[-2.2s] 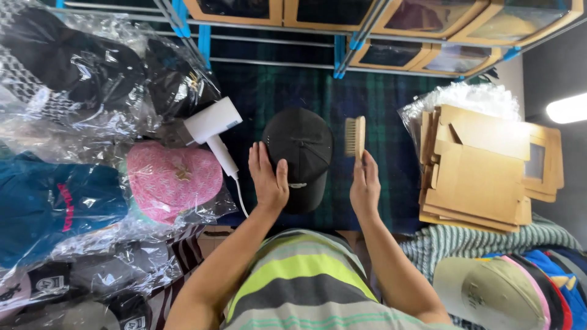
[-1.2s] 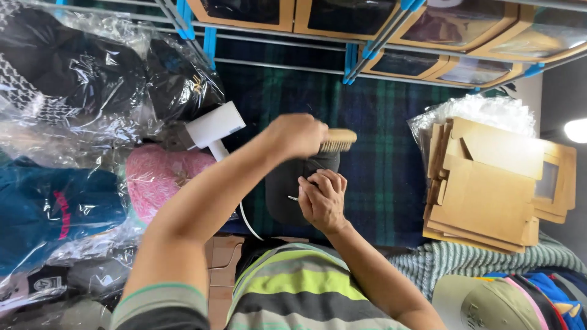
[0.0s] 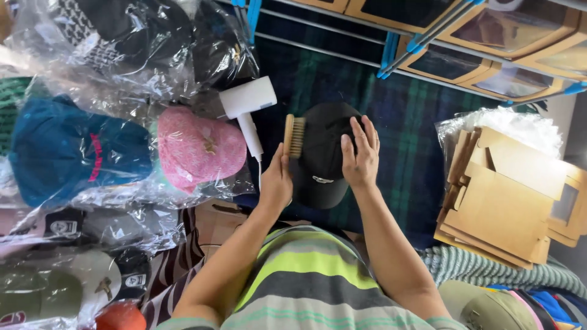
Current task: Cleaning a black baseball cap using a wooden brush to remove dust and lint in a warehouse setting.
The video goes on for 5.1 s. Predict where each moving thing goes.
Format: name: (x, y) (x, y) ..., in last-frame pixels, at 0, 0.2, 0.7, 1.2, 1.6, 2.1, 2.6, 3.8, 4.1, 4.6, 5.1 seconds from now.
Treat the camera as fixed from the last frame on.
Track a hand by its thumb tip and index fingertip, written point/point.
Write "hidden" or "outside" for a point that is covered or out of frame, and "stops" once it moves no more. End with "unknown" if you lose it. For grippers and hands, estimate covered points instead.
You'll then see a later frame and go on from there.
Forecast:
wooden brush: (293, 137) (285, 139) (298, 111) (285, 138) (282, 149) (312, 99) (281, 127) (299, 106) (309, 102) (316, 116) (363, 117)
black baseball cap with small silver logo: (325, 153) (324, 154) (324, 154) (325, 155) (328, 153) (332, 152) (326, 154) (332, 145) (347, 133) (323, 157) (327, 155)
left hand: (284, 155)/(283, 144) (278, 157)/(275, 147) (287, 130)/(281, 116) (277, 157)/(274, 143) (279, 163)/(275, 157) (296, 116)/(293, 103) (275, 148)/(273, 137) (281, 116)/(283, 114) (317, 135)/(307, 131) (299, 176)/(285, 164) (295, 179)/(291, 173)
right hand: (346, 137)/(356, 120) (345, 137)/(354, 120) (352, 138)/(359, 125) (351, 137)/(360, 125) (356, 142)/(368, 129) (332, 171)/(343, 157) (331, 160)/(341, 149) (334, 154)/(342, 146) (316, 157)/(326, 138) (339, 136)/(336, 126) (380, 148)/(377, 136)

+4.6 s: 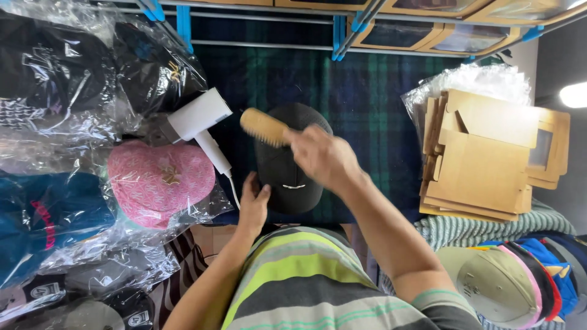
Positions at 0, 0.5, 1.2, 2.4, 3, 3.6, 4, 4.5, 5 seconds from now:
wooden brush: (264, 127) (318, 113) (340, 151) (350, 134) (337, 157) (348, 144) (276, 211) (266, 187) (282, 207)
black baseball cap with small silver logo: (289, 159) (294, 155) (295, 152) (297, 153) (299, 148) (298, 152) (295, 149) (295, 156) (292, 156)
left hand: (270, 184)/(255, 172) (268, 185)/(264, 179) (268, 182)/(263, 175) (267, 184)/(260, 178) (267, 184)/(261, 178) (264, 185)/(261, 180) (266, 189)/(260, 181) (237, 194)/(266, 197) (249, 189)/(263, 195)
right hand: (293, 144)/(288, 133) (342, 142)/(337, 129) (345, 170)/(341, 164) (356, 155)/(354, 144) (345, 184)/(342, 169) (351, 175)/(361, 160) (300, 229)/(300, 216) (284, 208)/(288, 195) (307, 217)/(308, 210)

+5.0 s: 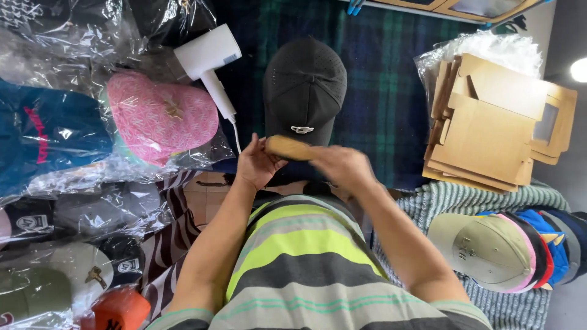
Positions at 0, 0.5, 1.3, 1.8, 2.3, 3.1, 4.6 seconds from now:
wooden brush: (288, 148) (321, 143) (317, 147) (340, 129) (374, 67) (391, 108) (243, 126)
left hand: (254, 132)/(267, 140) (268, 137)/(270, 140) (268, 138)/(271, 141) (269, 139)/(272, 140) (269, 138)/(273, 141) (267, 140)/(269, 145) (243, 143)/(233, 133)
right hand: (313, 159)/(314, 153) (342, 154)/(344, 147) (339, 156)/(342, 151) (364, 132)/(367, 130) (378, 100)/(384, 98) (388, 137)/(395, 137) (323, 56)/(324, 41)

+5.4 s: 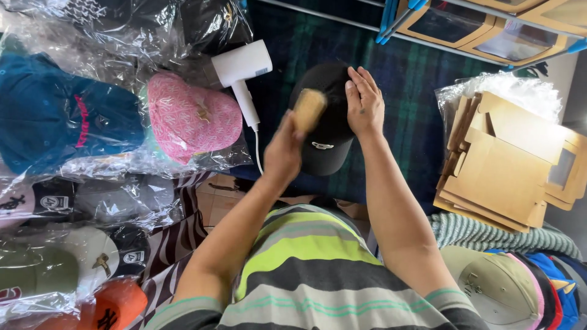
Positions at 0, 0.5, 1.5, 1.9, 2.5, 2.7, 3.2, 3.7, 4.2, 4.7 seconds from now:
wooden brush: (308, 110) (284, 122) (273, 110) (280, 106) (364, 46) (293, 102) (338, 75) (375, 111) (371, 135) (377, 95)
black baseball cap with small silver logo: (327, 121) (324, 116) (324, 116) (334, 102) (327, 119) (327, 118) (326, 122) (328, 117) stops
left hand: (300, 134)/(291, 116) (283, 143)/(270, 123) (270, 119)/(267, 115) (292, 128)/(279, 125) (298, 148)/(291, 143) (293, 151)/(288, 148) stops
right hand: (348, 83)/(351, 68) (347, 84)/(351, 68) (350, 85)/(352, 70) (305, 150)/(311, 125) (382, 70)/(383, 59) (314, 110)/(316, 107) (364, 90)/(361, 79) (385, 127)/(378, 131) (372, 158)/(364, 156) (387, 112)/(385, 114)

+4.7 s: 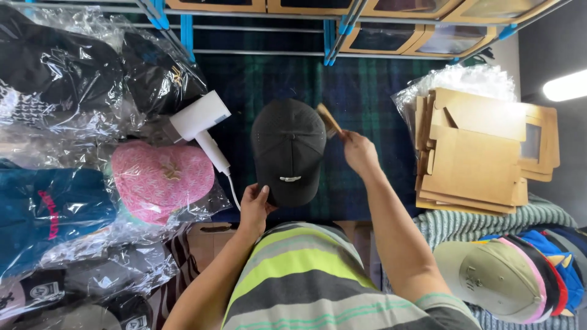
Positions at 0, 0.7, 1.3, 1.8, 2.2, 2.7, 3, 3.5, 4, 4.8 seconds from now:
wooden brush: (328, 120) (332, 146) (324, 156) (299, 218) (283, 204) (311, 188) (278, 202) (282, 190) (335, 139) (328, 128)
left hand: (265, 185)/(264, 185) (265, 186)/(262, 185) (265, 186)/(262, 184) (264, 186)/(265, 187) (233, 194)/(259, 198) (262, 191)/(265, 195) (258, 190)/(263, 194) (261, 190)/(266, 195) (261, 190)/(267, 195) (263, 141)/(251, 123)
right hand: (342, 134)/(342, 135) (339, 165)/(333, 163) (337, 180)/(339, 169) (320, 237)/(321, 225) (307, 212)/(305, 205) (336, 194)/(335, 189) (305, 202)/(303, 202) (308, 201)/(308, 190) (341, 166)/(335, 169) (338, 143)/(340, 132)

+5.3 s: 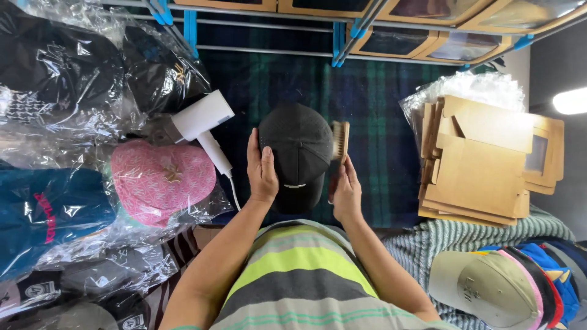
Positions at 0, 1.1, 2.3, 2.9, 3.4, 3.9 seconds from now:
wooden brush: (341, 140) (340, 164) (304, 139) (303, 98) (299, 111) (303, 112)
black baseball cap with small silver logo: (296, 156) (295, 155) (290, 157) (285, 149) (284, 153) (282, 161)
left hand: (266, 148)/(254, 130) (264, 151)/(253, 132) (289, 154)/(288, 129) (289, 96)/(285, 103) (282, 120)/(282, 111) (289, 123)/(285, 109)
right hand: (343, 166)/(345, 156) (346, 189)/(346, 176) (297, 175)/(295, 167) (281, 167)/(279, 164) stops

